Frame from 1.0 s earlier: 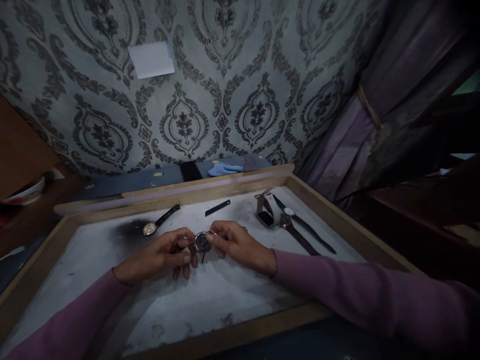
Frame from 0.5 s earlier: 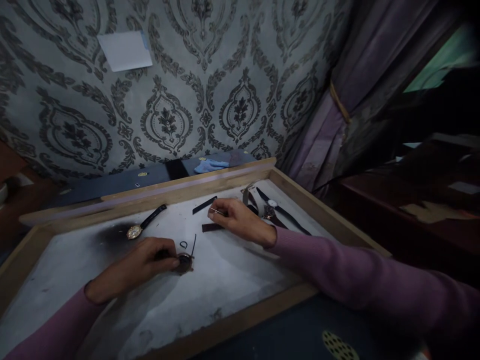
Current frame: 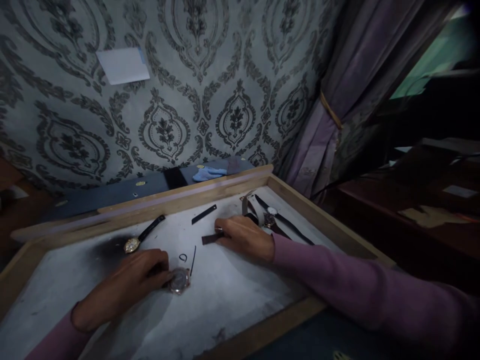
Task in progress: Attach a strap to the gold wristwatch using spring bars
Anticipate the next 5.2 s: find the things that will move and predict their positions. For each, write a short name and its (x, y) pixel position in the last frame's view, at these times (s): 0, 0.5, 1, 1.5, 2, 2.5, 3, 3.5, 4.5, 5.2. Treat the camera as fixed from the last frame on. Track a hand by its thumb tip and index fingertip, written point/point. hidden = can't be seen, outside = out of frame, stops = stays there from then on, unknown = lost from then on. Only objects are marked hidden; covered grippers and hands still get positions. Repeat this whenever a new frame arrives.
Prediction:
gold wristwatch with one strap: (179, 280) (178, 280) (178, 280) (178, 280) (178, 280) (178, 280) (178, 280) (178, 280) (179, 278) (179, 270)
brown leather strap with tan underside: (213, 238) (213, 236) (212, 237) (211, 240) (211, 244) (211, 243) (212, 249) (213, 248) (209, 257) (201, 260)
thin metal spring bar tool: (220, 231) (215, 233) (214, 232) (215, 234) (215, 237) (216, 232) (212, 236) (213, 235) (208, 243) (207, 249)
left hand: (173, 272)/(163, 279) (149, 235)/(146, 244) (165, 245)/(163, 253) (185, 245)/(188, 248) (196, 242)/(198, 243) (199, 242)/(197, 244) (204, 244)/(198, 251) (207, 255)/(198, 252) (180, 285)/(178, 281) (187, 280)/(187, 281)
right hand: (220, 239)/(220, 236) (219, 235)/(223, 241) (218, 234)/(223, 244) (219, 237)/(223, 246) (216, 241)/(223, 247) (207, 241)/(218, 246) (199, 248)/(214, 253) (200, 247)/(215, 253) (198, 254)/(201, 263) (194, 260)/(195, 266)

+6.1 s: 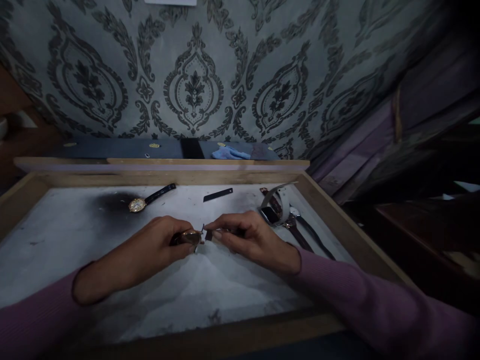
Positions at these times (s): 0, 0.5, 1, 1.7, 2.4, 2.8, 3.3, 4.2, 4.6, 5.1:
gold wristwatch with one strap: (189, 237) (190, 237) (190, 238) (191, 238) (191, 238) (191, 241) (192, 243) (191, 246) (189, 241) (186, 236)
brown leather strap with tan underside: (215, 236) (216, 236) (216, 236) (216, 239) (216, 239) (214, 244) (215, 247) (215, 251) (217, 248) (214, 237)
thin metal spring bar tool: (223, 230) (224, 230) (224, 230) (224, 233) (226, 233) (223, 237) (224, 239) (223, 243) (224, 234) (223, 231)
left hand: (196, 245)/(181, 254) (194, 244)/(188, 255) (194, 246)/(188, 256) (197, 247)/(187, 257) (203, 248)/(192, 256) (206, 253)/(191, 258) (212, 252)/(191, 259) (208, 257)/(199, 263) (212, 252)/(201, 258) (211, 246)/(201, 246)
right hand: (214, 234)/(204, 236) (213, 234)/(203, 234) (214, 235)/(203, 237) (213, 238)/(202, 236) (212, 239)/(215, 239) (208, 246)/(211, 247) (208, 250)/(212, 251) (207, 255)/(213, 252) (211, 238)/(210, 243) (208, 241)/(216, 242)

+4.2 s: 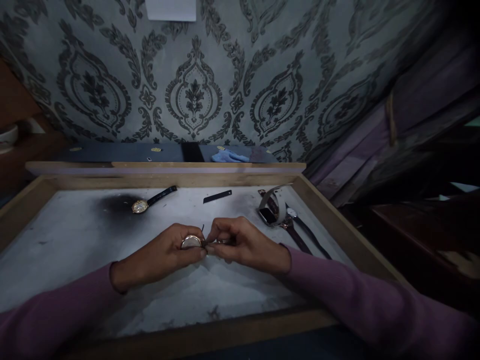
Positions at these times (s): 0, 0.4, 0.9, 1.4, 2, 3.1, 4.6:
gold wristwatch with one strap: (191, 243) (190, 238) (187, 233) (189, 238) (190, 238) (188, 238) (190, 234)
brown leather strap with tan underside: (215, 249) (216, 245) (213, 235) (214, 234) (214, 234) (212, 231) (214, 228)
thin metal spring bar tool: (221, 241) (223, 232) (221, 229) (223, 228) (224, 227) (219, 225) (223, 222)
left hand: (207, 254)/(199, 260) (211, 249)/(201, 255) (210, 243)/(201, 244) (203, 218)/(202, 246) (201, 213)/(204, 246) (201, 213)/(203, 245) (202, 250)/(199, 249)
right hand: (206, 252)/(212, 250) (210, 236)/(210, 241) (207, 239)/(215, 240) (209, 237)/(218, 240) (211, 236)/(219, 240) (211, 230)/(219, 235) (214, 227)/(222, 232)

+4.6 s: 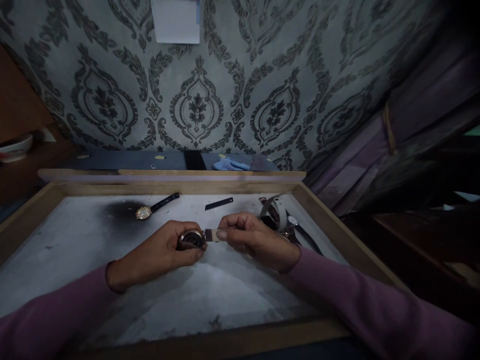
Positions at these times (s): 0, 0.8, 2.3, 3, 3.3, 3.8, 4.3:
brown leather strap with tan underside: (216, 235) (216, 236) (216, 239) (217, 240) (216, 242) (216, 245) (223, 252)
left hand: (204, 256)/(201, 255) (203, 253)/(197, 259) (206, 256)/(199, 259) (215, 247)/(201, 257) (215, 245)/(200, 256) (213, 246)/(201, 259) (214, 251)/(200, 263)
right hand: (216, 234)/(223, 239) (215, 234)/(223, 239) (214, 239)/(220, 245) (214, 243)/(220, 249) (212, 245)/(219, 250) (211, 241)/(217, 250) (221, 228)/(220, 220)

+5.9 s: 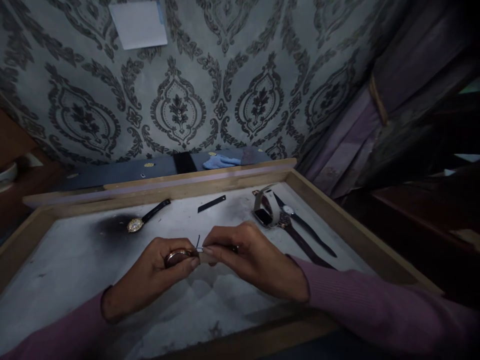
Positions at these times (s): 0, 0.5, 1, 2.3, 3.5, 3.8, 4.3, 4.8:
right hand: (206, 249)/(205, 261) (208, 248)/(204, 262) (205, 248)/(205, 265) (206, 249)/(213, 269) stops

